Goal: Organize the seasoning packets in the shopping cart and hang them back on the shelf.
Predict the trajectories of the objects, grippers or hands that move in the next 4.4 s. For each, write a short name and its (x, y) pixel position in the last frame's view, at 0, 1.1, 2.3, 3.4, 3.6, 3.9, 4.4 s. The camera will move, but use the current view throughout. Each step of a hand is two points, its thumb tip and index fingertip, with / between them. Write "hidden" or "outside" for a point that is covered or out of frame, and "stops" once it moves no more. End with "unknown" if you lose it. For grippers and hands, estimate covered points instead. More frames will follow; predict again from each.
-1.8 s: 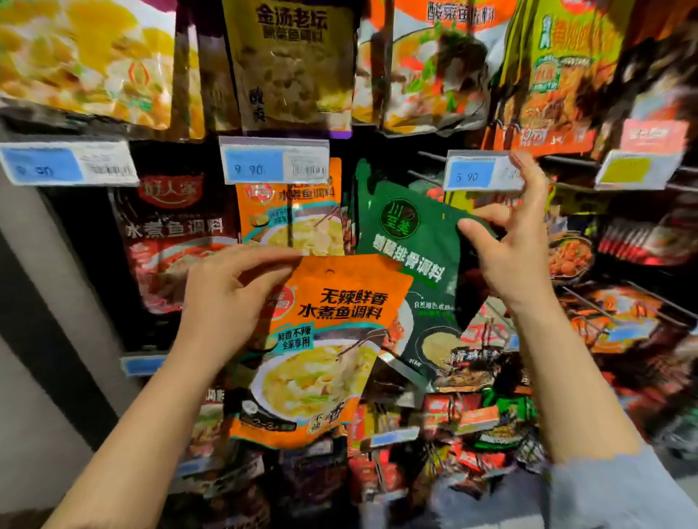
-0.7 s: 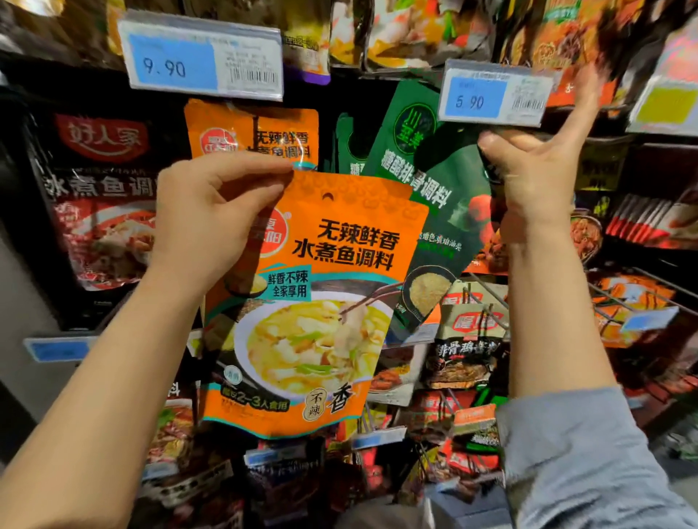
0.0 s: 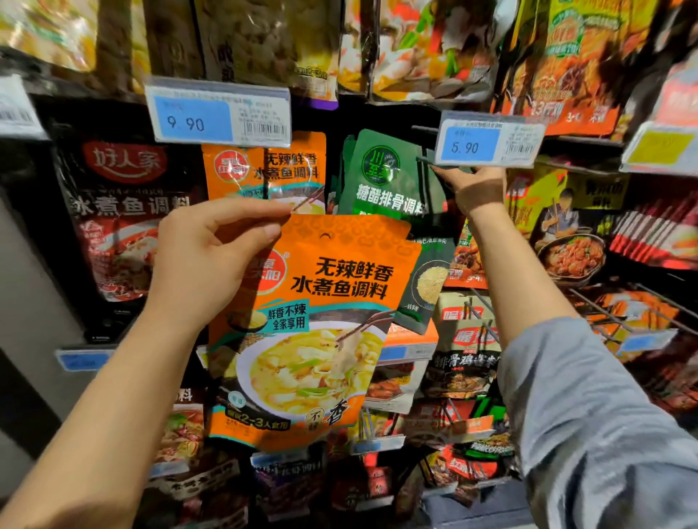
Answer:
green sweet-and-sour rib seasoning packet: (395, 213) (377, 201) (346, 185) stops
orange non-spicy boiled fish seasoning packet: (305, 330) (285, 319) (232, 373) (142, 400) (122, 430) (165, 390) (225, 294)
left hand: (278, 223)/(294, 195) (242, 235)/(257, 204) (219, 247)/(220, 208) (101, 259)/(66, 174) (81, 287)/(39, 214) (89, 247)/(38, 173) (121, 173)/(61, 147)
right hand: (428, 168)/(443, 153) (364, 232)/(404, 185) (325, 266)/(309, 236) (279, 244)/(245, 231) (248, 266)/(223, 256) (263, 236)/(265, 200) (277, 165)/(325, 99)

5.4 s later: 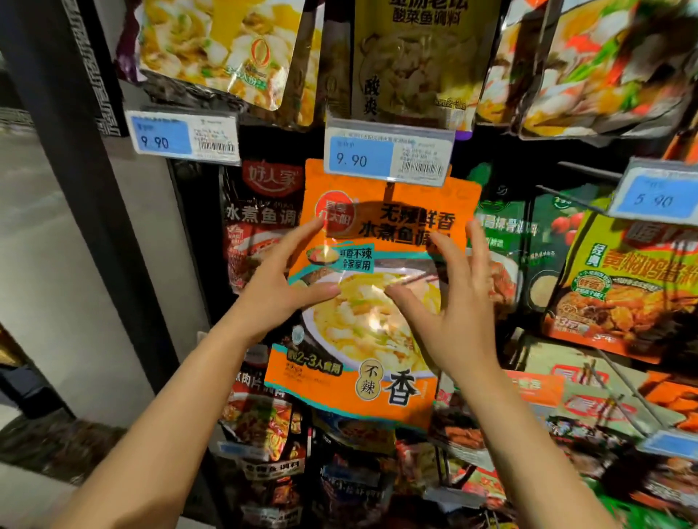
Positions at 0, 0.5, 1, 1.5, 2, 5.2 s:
orange non-spicy boiled fish seasoning packet: (369, 294) (378, 253) (381, 252) (387, 247) (395, 246) hidden
left hand: (336, 287)/(325, 219) (354, 250)/(341, 198) (367, 309)/(333, 219) (365, 308)/(327, 231) (257, 324)/(245, 297) unknown
right hand: (389, 283)/(425, 231) (403, 243)/(433, 193) (362, 293)/(413, 226) (370, 293)/(420, 236) (324, 320)/(338, 279) outside

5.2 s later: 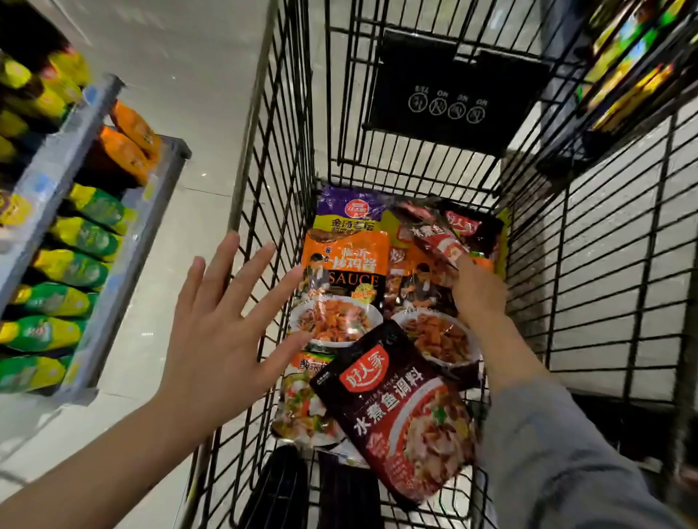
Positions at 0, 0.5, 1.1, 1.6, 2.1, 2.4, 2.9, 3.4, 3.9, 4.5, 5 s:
dark red boiled fish seasoning packet: (434, 235) (400, 435) (396, 414) (383, 425) (452, 438) (443, 421) (424, 383) stops
orange and black chicken SAUCE packet: (428, 311) (428, 311) (428, 311) (428, 311) (428, 311) (428, 311) (434, 269) (459, 270) (494, 288) (345, 288) (340, 279)
left hand: (306, 324)/(295, 265) (309, 328)/(298, 272) (304, 326)/(295, 272) (303, 327)/(294, 276) (302, 330)/(294, 280) (303, 333)/(295, 280) (305, 330)/(300, 270) stops
right hand: (463, 277)/(458, 268) (413, 491)/(420, 459) (409, 336)/(417, 296) (383, 342)/(368, 334) (494, 367)/(482, 344) (473, 336)/(462, 327) (451, 269)/(458, 247) (484, 254)/(481, 250) (520, 282)/(523, 268) (363, 234)/(363, 233) (363, 233)/(359, 231)

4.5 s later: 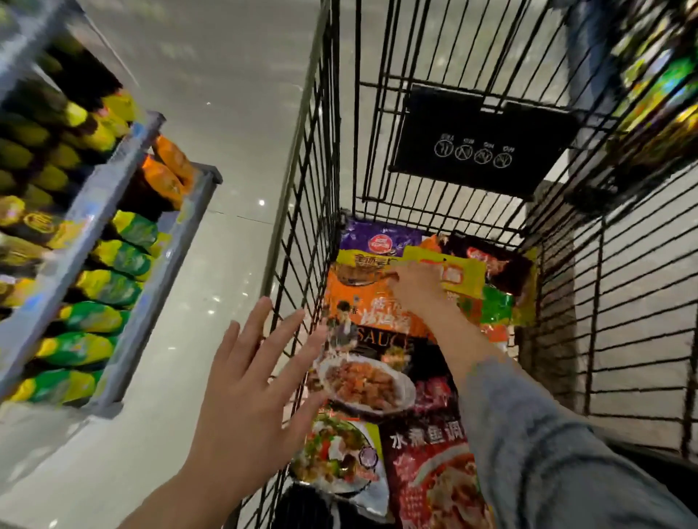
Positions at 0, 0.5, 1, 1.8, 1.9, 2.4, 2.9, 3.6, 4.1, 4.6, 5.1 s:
dark red boiled fish seasoning packet: (436, 458) (436, 458) (436, 458) (436, 458) (436, 458) (443, 446) (442, 444) (516, 490) (523, 465) (527, 467) (556, 521)
orange and black chicken SAUCE packet: (369, 338) (363, 323) (371, 340) outside outside (386, 507) (390, 503) outside outside outside outside
left hand: (325, 386)/(324, 324) (325, 378)/(325, 324) (336, 380)/(333, 321) (348, 484)/(351, 466) (333, 473)/(329, 471) (301, 469)/(320, 458) (307, 459)/(320, 460) (288, 483)/(306, 466) (294, 495)/(312, 477) (283, 490)/(309, 481) (303, 481)/(315, 484)
right hand: (387, 277)/(387, 275) (387, 271)/(383, 268) (399, 281)/(393, 271) (426, 508)/(415, 491) (396, 495)/(389, 483) (418, 357)/(419, 320) (439, 369)/(435, 355) (602, 492)/(585, 469) (618, 523)/(596, 497) (606, 510)/(613, 483) outside

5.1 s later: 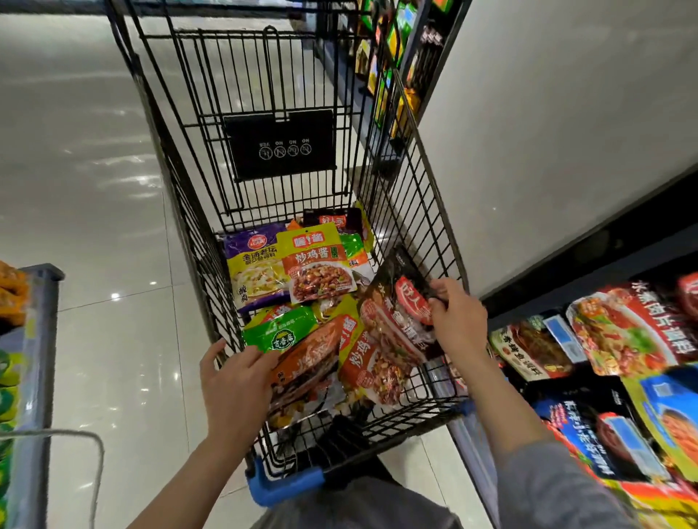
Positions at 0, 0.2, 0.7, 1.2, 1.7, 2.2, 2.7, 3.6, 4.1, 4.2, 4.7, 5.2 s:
dark red boiled fish seasoning packet: (399, 311) (433, 324) (687, 329) outside outside outside outside outside outside outside outside outside
orange and black chicken SAUCE packet: (305, 362) (323, 352) (512, 266) outside outside outside outside outside outside outside outside outside
left hand: (264, 372)/(271, 367) (281, 360)/(291, 348) (481, 188)/(480, 171) outside outside outside outside outside outside outside outside outside
right hand: (436, 299)/(432, 285) (487, 285)/(482, 271) outside unknown

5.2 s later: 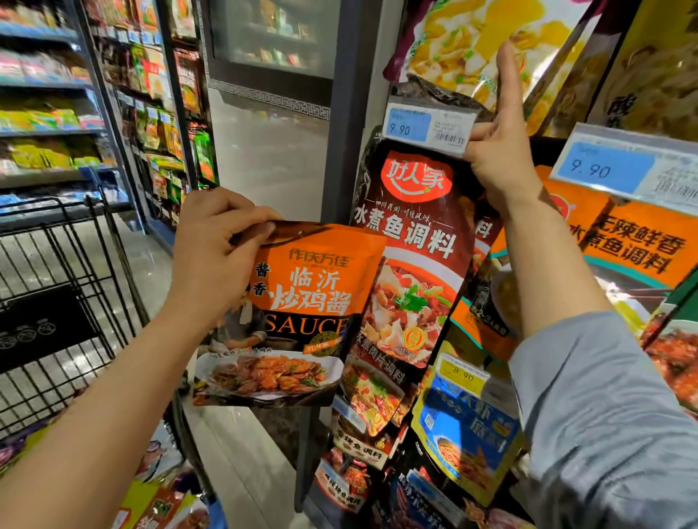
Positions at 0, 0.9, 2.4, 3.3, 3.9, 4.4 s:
dark red boiled fish seasoning packet: (412, 249) (411, 249) (421, 237) (442, 233) (430, 204) (430, 204)
orange and black chicken SAUCE packet: (292, 314) (292, 314) (278, 295) (298, 294) (346, 299) (463, 431)
left hand: (264, 219)/(276, 203) (267, 222)/(276, 207) (255, 214)/(268, 203) (279, 220)/(293, 206) (345, 219)/(360, 207) (446, 311)/(464, 246)
right hand: (435, 137)/(500, 53) (435, 158)/(500, 85) (409, 245)/(443, 198) (399, 234)/(411, 199) (398, 244)/(397, 234) (569, 356)/(571, 342)

